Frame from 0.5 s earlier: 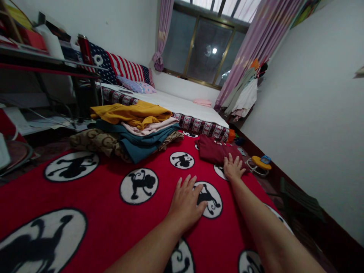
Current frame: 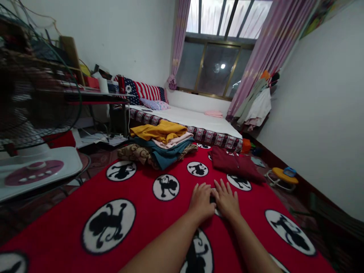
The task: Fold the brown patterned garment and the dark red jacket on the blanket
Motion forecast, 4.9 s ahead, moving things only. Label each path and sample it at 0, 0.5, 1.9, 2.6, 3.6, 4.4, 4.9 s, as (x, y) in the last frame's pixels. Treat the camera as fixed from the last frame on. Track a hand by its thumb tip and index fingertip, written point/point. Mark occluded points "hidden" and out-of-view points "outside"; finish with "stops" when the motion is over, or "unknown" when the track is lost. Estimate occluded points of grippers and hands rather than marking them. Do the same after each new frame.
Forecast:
mustard yellow garment: (160, 131) (160, 131) (200, 206) (203, 220) (211, 201) (214, 217) (220, 190)
left hand: (216, 203)/(216, 194) (211, 203)/(215, 202) (190, 228)/(190, 226) outside (185, 204)/(190, 201) (193, 185)/(197, 174) (177, 171)/(176, 162)
right hand: (215, 191)/(215, 181) (215, 194)/(214, 187) (264, 194)/(244, 188) (215, 215)/(210, 194) (206, 207)/(211, 179) (255, 235)/(236, 228) (271, 189)/(272, 176)

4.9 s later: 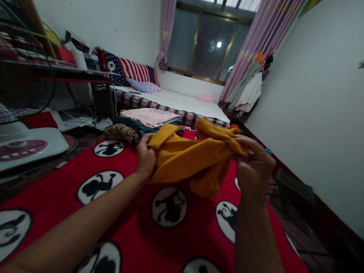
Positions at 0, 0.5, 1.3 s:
mustard yellow garment: (193, 155) (184, 176) (188, 186)
left hand: (159, 144)/(159, 137) (124, 115)/(132, 119) (159, 174)/(173, 169)
right hand: (231, 151)/(232, 141) (257, 165)/(264, 166) (214, 161)/(216, 163)

